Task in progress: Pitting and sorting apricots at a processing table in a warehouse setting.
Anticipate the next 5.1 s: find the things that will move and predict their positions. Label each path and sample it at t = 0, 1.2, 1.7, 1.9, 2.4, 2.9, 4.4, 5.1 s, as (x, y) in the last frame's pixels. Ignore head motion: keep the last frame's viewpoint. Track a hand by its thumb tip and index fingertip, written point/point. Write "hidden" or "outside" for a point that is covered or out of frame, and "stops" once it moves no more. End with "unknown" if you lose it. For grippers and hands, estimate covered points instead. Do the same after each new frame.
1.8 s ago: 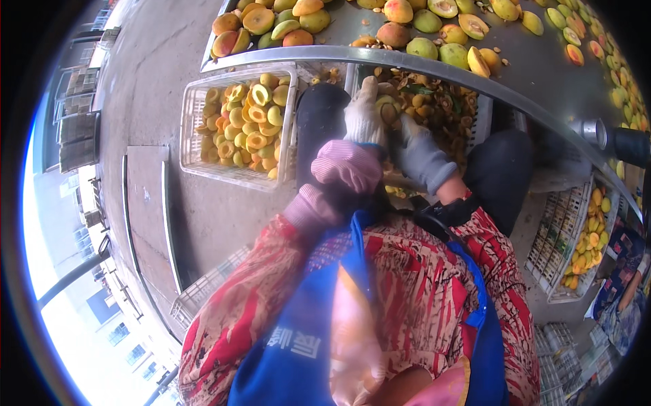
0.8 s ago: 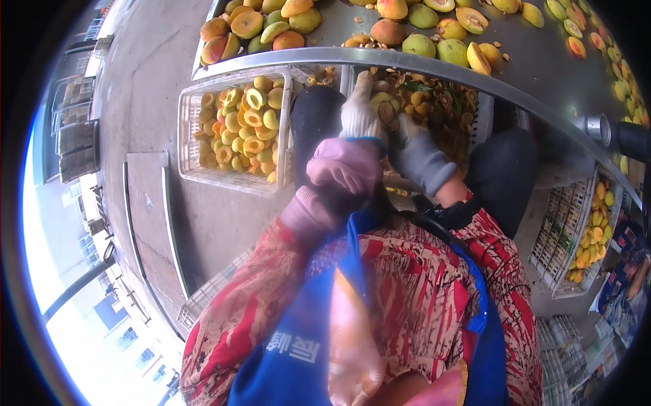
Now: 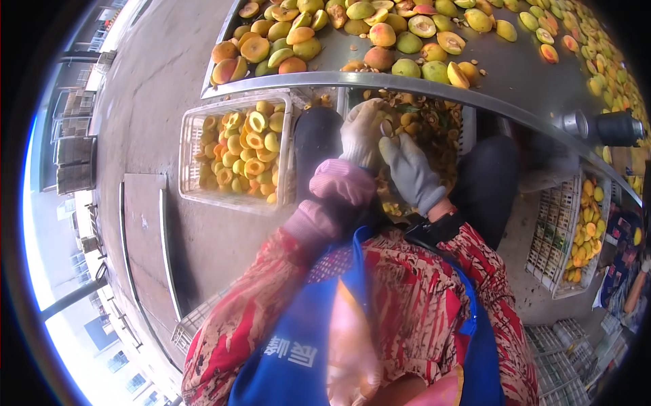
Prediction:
metal pitting tool: (388, 130) hidden hidden hidden hidden hidden (419, 112) (428, 80)
yellow-green apricot half: (388, 118) (379, 120) (381, 118) (379, 121) (376, 120) (384, 103) hidden hidden
left hand: (374, 105)/(381, 104) (363, 94)/(378, 104) (360, 92)/(377, 101) (356, 97)/(378, 103) (360, 95)/(381, 106) (391, 96)/(392, 94) outside (410, 68)/(404, 62)
right hand: (383, 142)/(385, 144) (373, 146)/(376, 148) (372, 150)/(372, 148) (375, 142)/(368, 142) (375, 151)/(375, 155) (391, 132)/(399, 128) (405, 121)/(406, 125) (421, 93)/(412, 88)

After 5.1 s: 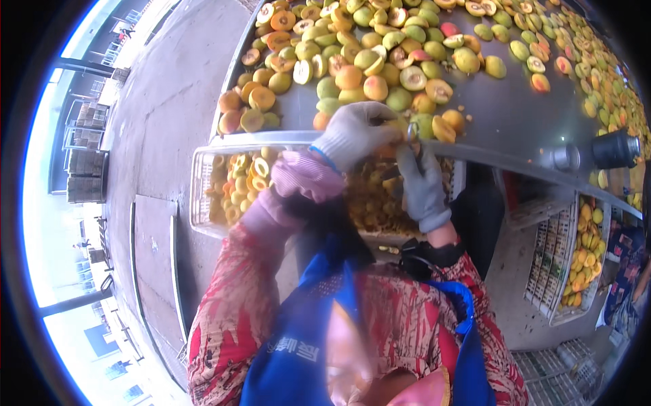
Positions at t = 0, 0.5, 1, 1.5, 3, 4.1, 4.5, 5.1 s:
metal pitting tool: (413, 135) (378, 182) (375, 181) hidden (389, 189) (366, 175) hidden hidden
orange apricot half: (388, 140) (369, 175) (370, 174) (372, 174) hidden hidden hidden hidden
orange apricot half: (349, 78) (349, 78) (349, 78) (349, 78) (349, 78) (361, 166) (363, 167) (367, 171)
left hand: (395, 126)/(391, 117) (346, 150)/(369, 151) (352, 153)/(370, 153) (364, 147)/(376, 156) (291, 114)/(279, 110) (341, 155)/(363, 155) (343, 145)/(366, 155) (350, 146)/(369, 156)
right hand: (405, 150)/(398, 143) (371, 200)/(378, 180) (368, 192)/(378, 189) (371, 195)/(370, 192) (381, 200)/(386, 190) (364, 196)/(371, 185) (361, 194)/(362, 189) (365, 195)/(366, 200)

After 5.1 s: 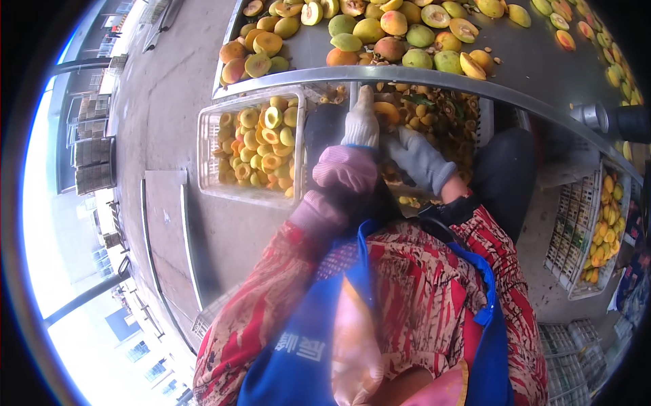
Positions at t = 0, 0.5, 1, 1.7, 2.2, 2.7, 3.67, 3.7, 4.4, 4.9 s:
metal pitting tool: hidden hidden hidden (422, 138) (398, 123) (436, 95) (435, 22) (429, 20) (383, 116) (378, 119)
orange apricot half: (386, 113) (384, 115) (385, 120) (401, 113) hidden hidden hidden hidden hidden hidden
blushed orange apricot half: (394, 23) (394, 23) (394, 23) (394, 23) (394, 23) (386, 38) (370, 87) (368, 86) (375, 110) (372, 112)
left hand: (366, 86)/(387, 97) (367, 93)/(374, 87) (364, 94)/(388, 103) (391, 80)/(407, 88) (367, 34)/(353, 18) (392, 48)/(384, 26) (352, 80)/(367, 67) (352, 79)/(365, 67) (355, 90)/(377, 89) (348, 90)/(378, 94)
right hand: (385, 138)/(385, 144) (383, 136)/(384, 153) (385, 139)/(388, 158) (432, 132)/(421, 157) (401, 140)/(397, 151) (421, 111)/(417, 108) (424, 55)/(416, 58) (420, 50)/(416, 53) (386, 138)/(392, 132) (382, 142)/(388, 132)

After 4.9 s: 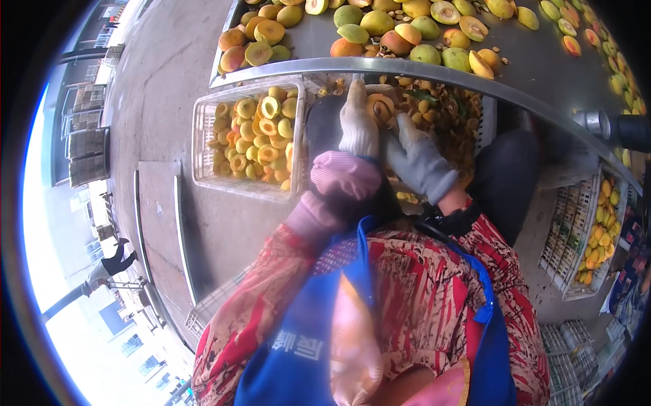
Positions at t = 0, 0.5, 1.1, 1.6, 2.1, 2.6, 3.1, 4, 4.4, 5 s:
metal pitting tool: (384, 115) hidden hidden hidden hidden (417, 116) (405, 117) (390, 108) (396, 113) (439, 102)
blushed orange apricot half: (379, 108) (381, 107) (385, 117) (394, 122) (398, 122) hidden hidden hidden hidden hidden
yellow apricot half: (376, 22) (376, 22) (376, 22) (376, 22) (376, 22) (376, 22) (378, 51) (379, 104) (384, 106) (390, 124)
left hand: (355, 84)/(386, 90) (347, 76)/(383, 90) (353, 82)/(390, 100) (360, 82)/(397, 108) (373, 77)/(406, 111) (329, 59)/(330, 69) (380, 31)/(373, 28) (363, 75)/(383, 77) (375, 84)/(388, 81) (386, 115)/(385, 97)
right hand: (388, 139)/(394, 128) (382, 140)/(383, 127) (389, 143)/(386, 148) (393, 151)/(384, 153) (401, 158)/(422, 169) (418, 137)/(415, 145) (409, 137)/(410, 112) (392, 129)/(397, 127) (395, 132)/(396, 124) (419, 114)/(420, 123)

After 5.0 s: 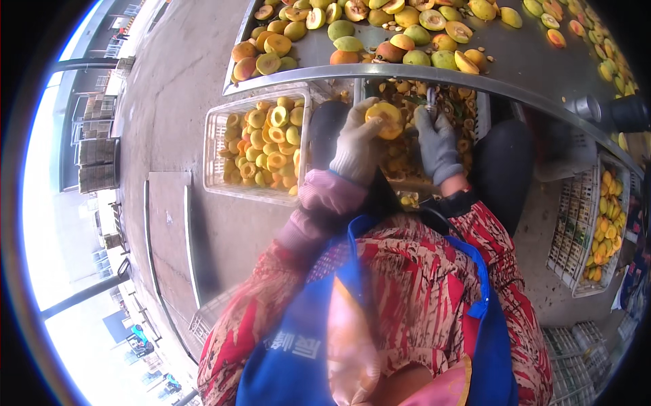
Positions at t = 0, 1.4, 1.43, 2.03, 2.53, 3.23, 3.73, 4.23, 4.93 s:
metal pitting tool: (430, 100) (392, 122) (392, 122) hidden hidden hidden (406, 139) (415, 114) (391, 112)
yellow apricot half: (384, 120) (385, 112) (383, 112) (394, 114) (393, 117) (396, 121) (408, 117) hidden hidden
green apricot half: (348, 44) (348, 44) (348, 44) (348, 44) (348, 44) (348, 44) (348, 44) (348, 44) (374, 97)
left hand: (380, 111)/(379, 97) (365, 88)/(386, 92) (363, 88)/(386, 93) (383, 90)/(395, 101) (372, 91)/(389, 101) (371, 88)/(400, 106) (394, 75)/(416, 95) (324, 54)/(315, 41) (355, 75)/(375, 76)
right hand: (413, 112)/(414, 121) (390, 137)/(399, 127) (389, 137)/(398, 126) (384, 150)/(383, 137) (386, 152)/(382, 152) (395, 164)/(392, 172) (409, 154)/(422, 168) (409, 128)/(415, 109) (392, 129)/(394, 125)

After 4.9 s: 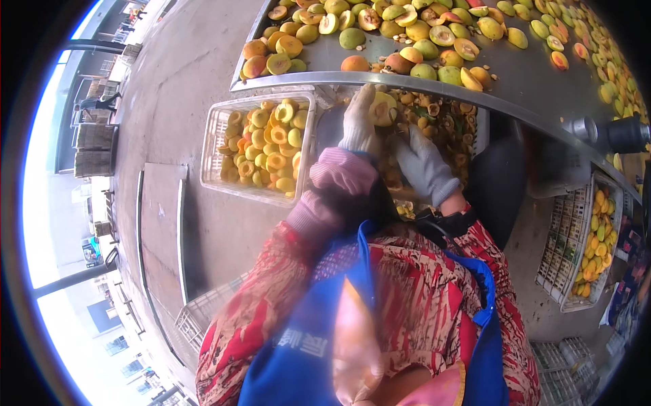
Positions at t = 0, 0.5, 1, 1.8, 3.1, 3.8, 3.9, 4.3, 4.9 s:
metal pitting tool: (397, 124) (392, 127) hidden hidden (408, 129) (397, 110) (394, 115) (393, 122) (393, 125)
green apricot half: (381, 109) (386, 120) (389, 123) (391, 126) hidden hidden hidden hidden hidden
orange apricot half: (355, 64) (355, 64) (355, 64) (355, 64) (355, 64) (365, 66) (380, 89) (387, 113) (389, 116)
left hand: (365, 86)/(384, 88) (372, 94)/(394, 101) (375, 93)/(397, 106) (370, 99)/(389, 104) (313, 72)/(302, 65) (347, 56)/(368, 54) (365, 70)/(384, 75) (369, 94)/(388, 95) (366, 100)/(388, 101)
right hand: (397, 141)/(399, 137) (387, 147)/(397, 137) (389, 155)/(383, 147) (387, 159)/(381, 153) (411, 152)/(418, 137) (396, 133)/(394, 138) (392, 135)/(392, 137) (389, 141)/(398, 134) (393, 150)/(400, 128)

